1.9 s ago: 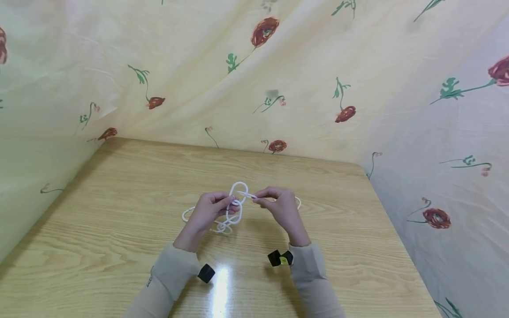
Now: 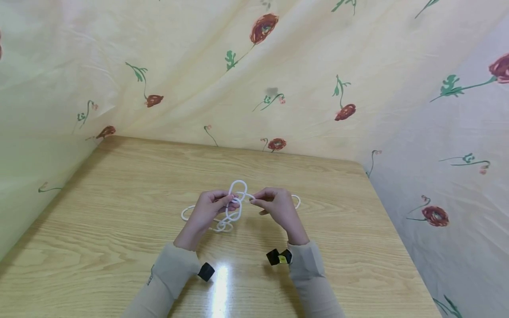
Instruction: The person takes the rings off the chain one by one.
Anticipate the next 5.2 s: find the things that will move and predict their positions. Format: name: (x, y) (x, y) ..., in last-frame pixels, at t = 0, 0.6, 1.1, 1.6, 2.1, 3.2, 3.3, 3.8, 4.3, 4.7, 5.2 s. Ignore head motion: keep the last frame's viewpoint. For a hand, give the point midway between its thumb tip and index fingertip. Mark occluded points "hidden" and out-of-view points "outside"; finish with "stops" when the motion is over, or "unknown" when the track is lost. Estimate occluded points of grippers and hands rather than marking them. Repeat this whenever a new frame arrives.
white plastic ring: (245, 196) (245, 199) (246, 199) (247, 197) (251, 193) (275, 185) (275, 185) (289, 189) (304, 191) (311, 199) (311, 206)
right hand: (259, 201) (258, 201) (259, 201) (260, 201) (264, 197) (287, 187) (289, 187) (304, 189) (320, 192) (327, 198) (326, 205)

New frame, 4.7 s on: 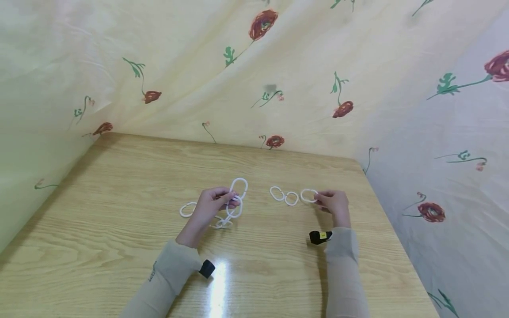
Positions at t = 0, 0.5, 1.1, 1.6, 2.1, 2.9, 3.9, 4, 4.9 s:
white plastic ring: (239, 189) (238, 188) (238, 189) (238, 188) (239, 189) (241, 191) (247, 201) stops
white plastic ring: (235, 208) (234, 207) (234, 206) (234, 207) (234, 207) (236, 208) (239, 218) stops
left hand: (244, 195) (244, 195) (244, 194) (244, 194) (244, 195) (246, 197) (252, 207) (252, 207) (255, 212)
right hand: (324, 195) (324, 202) (320, 203) (321, 203) (314, 194) (284, 189) (259, 191) stops

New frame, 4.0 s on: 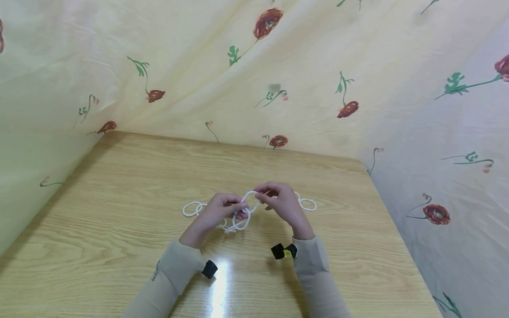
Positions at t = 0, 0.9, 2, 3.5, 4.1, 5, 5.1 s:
white plastic ring chain: (225, 222) (225, 223) (222, 217) (225, 203) (224, 203) (228, 205) (228, 206)
white plastic ring: (251, 201) (252, 200) (257, 192) (263, 186) (261, 185) (254, 189) (254, 189)
white plastic ring: (242, 218) (244, 217) (243, 202) (244, 192) (246, 193) (251, 198) (252, 198)
left hand: (255, 208) (258, 212) (255, 205) (247, 195) (247, 195) (252, 198) (252, 199)
right hand: (262, 193) (265, 193) (273, 186) (279, 183) (276, 184) (268, 189) (268, 189)

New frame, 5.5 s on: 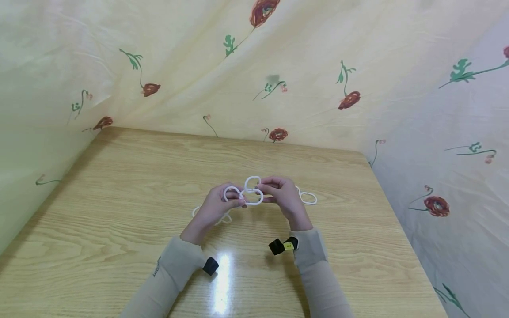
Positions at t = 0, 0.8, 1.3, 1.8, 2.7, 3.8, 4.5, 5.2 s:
white plastic ring: (252, 184) (254, 183) (254, 184) (254, 184) (254, 183) (255, 181) (267, 172) (281, 171)
right hand: (267, 185) (268, 185) (268, 187) (268, 186) (267, 186) (268, 185) (282, 177) (294, 176)

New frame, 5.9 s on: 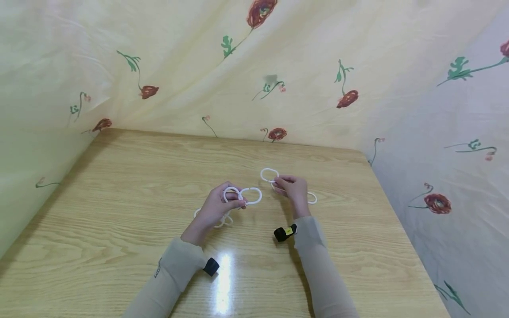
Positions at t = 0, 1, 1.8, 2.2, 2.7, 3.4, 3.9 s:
white plastic ring: (270, 175) (263, 183) stops
left hand: (253, 198) (252, 198) (252, 197) (252, 197) (250, 195) (247, 189) (245, 184)
right hand: (284, 179) (277, 183) (280, 179) (274, 176) (265, 183) (259, 190) (264, 184)

